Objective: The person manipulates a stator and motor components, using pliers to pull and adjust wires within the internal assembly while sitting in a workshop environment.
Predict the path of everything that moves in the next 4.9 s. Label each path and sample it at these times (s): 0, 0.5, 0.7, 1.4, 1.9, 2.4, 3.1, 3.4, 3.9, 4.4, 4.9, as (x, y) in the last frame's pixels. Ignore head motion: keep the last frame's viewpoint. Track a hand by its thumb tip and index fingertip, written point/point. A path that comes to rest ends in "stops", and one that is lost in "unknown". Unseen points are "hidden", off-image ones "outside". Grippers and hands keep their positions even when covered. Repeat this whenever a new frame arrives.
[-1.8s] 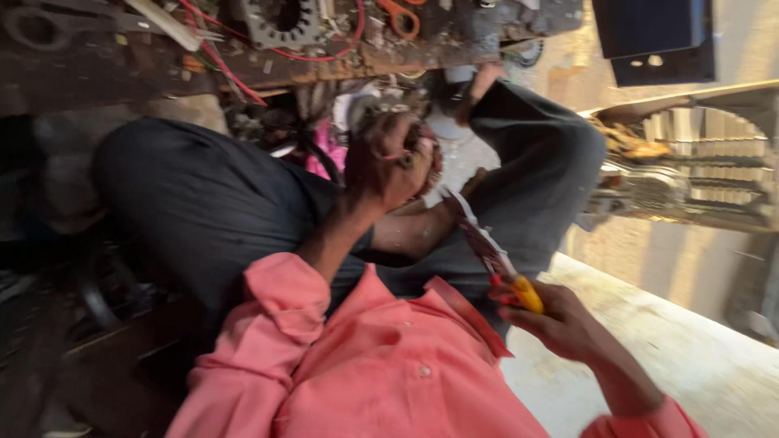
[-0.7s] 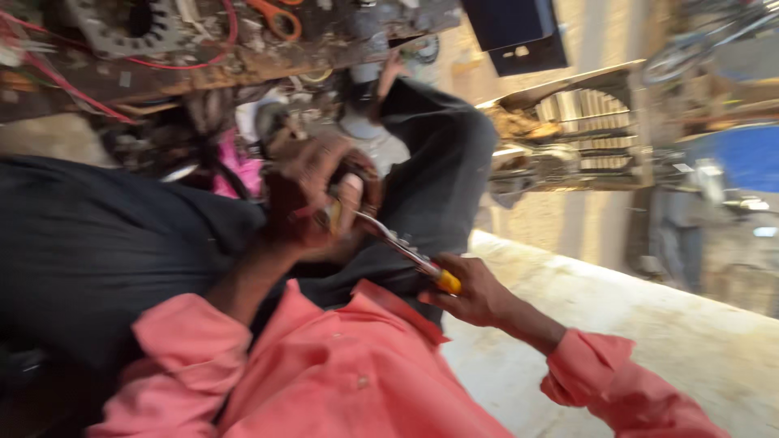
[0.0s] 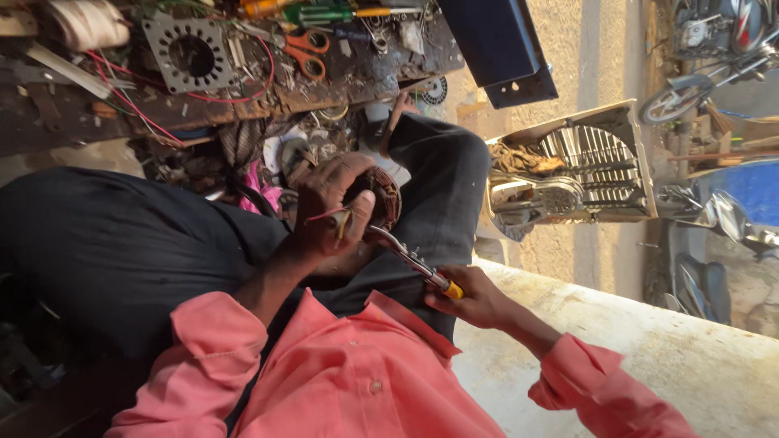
round copper-wound stator: (365, 204) (351, 175) (364, 194) (269, 159) (332, 172) (334, 175) (340, 192) (339, 193) (338, 207) (351, 209) (363, 210)
snips with red and yellow handles: (416, 262) (413, 240) (412, 254) (421, 239) (455, 253) (453, 255) (428, 247) (431, 251) (413, 265) (405, 267) (416, 264)
left hand: (361, 194)/(361, 164) (357, 171)/(353, 147) (361, 180)/(365, 153) (252, 133)/(278, 134) (306, 153)/(324, 157) (315, 157)/(319, 157) (342, 177)/(335, 157) (340, 177)/(335, 162) (342, 198)/(347, 171) (355, 203)/(365, 177) (362, 211)/(371, 181)
right hand: (426, 296)/(433, 285) (421, 281)/(435, 275) (418, 285)/(427, 276) (445, 275)/(447, 269) (452, 292)/(465, 299) (455, 298)/(457, 299) (450, 296)/(444, 282) (457, 297)/(450, 284) (438, 306)/(431, 285) (417, 299)/(433, 284) (423, 290)/(436, 281)

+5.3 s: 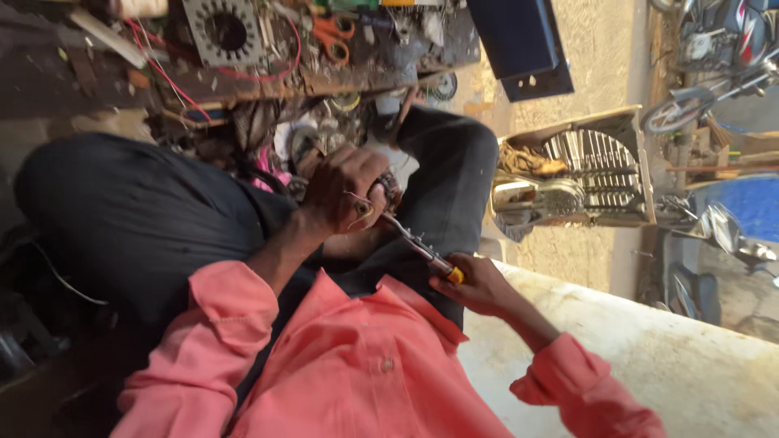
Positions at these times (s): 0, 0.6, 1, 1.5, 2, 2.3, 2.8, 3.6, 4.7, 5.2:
round copper-wound stator: (371, 195) (365, 196) (370, 193) (358, 183) (363, 186) (371, 194) (348, 170) (349, 169) (337, 158) (319, 162)
snips with red and yellow handles: (424, 249) (420, 247) (426, 242) (421, 223) (428, 232) (430, 239) (420, 209) (415, 208) (422, 200) (462, 149)
left hand: (375, 189)/(384, 168) (372, 187)/(377, 170) (369, 186)/(379, 157) (368, 163)/(373, 150) (361, 173)/(371, 148) (366, 191)/(375, 156) (347, 160)/(350, 143) (359, 158)/(365, 142) (329, 141)/(335, 128) (303, 140)/(322, 122)
right hand: (434, 284)/(446, 278) (430, 272)/(454, 268) (443, 273)/(465, 264) (429, 251)/(456, 246) (443, 268)/(459, 259) (443, 265)/(454, 246) (437, 237)/(459, 221) (427, 240)/(444, 225) (442, 225)/(461, 212) (463, 194)/(466, 196)

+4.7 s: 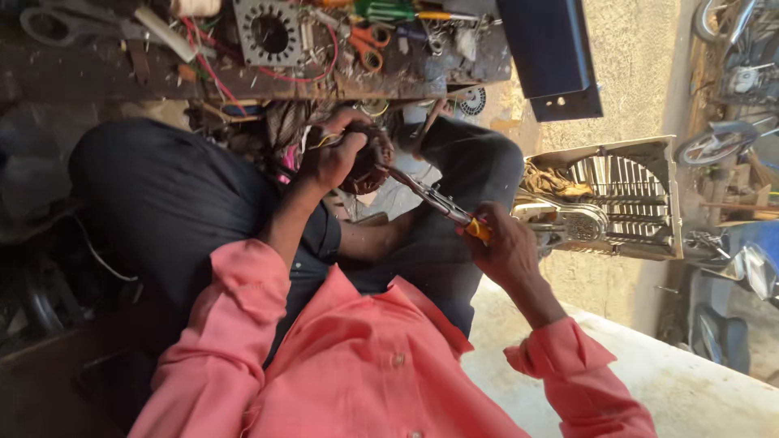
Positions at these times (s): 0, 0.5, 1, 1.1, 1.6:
round copper-wound stator: (362, 158) (345, 161) (334, 154) (335, 153) (340, 159)
snips with red and yellow handles: (442, 204) (486, 157) (418, 66) (414, 60) (398, 46)
left hand: (356, 141)/(362, 129) (331, 139)/(350, 122) (314, 135)/(328, 120) (314, 135)/(328, 122) (324, 139)/(341, 129)
right hand: (460, 231)/(481, 219) (484, 201)/(487, 204) (426, 94)/(441, 84) (423, 90)/(437, 73) (417, 86)/(430, 60)

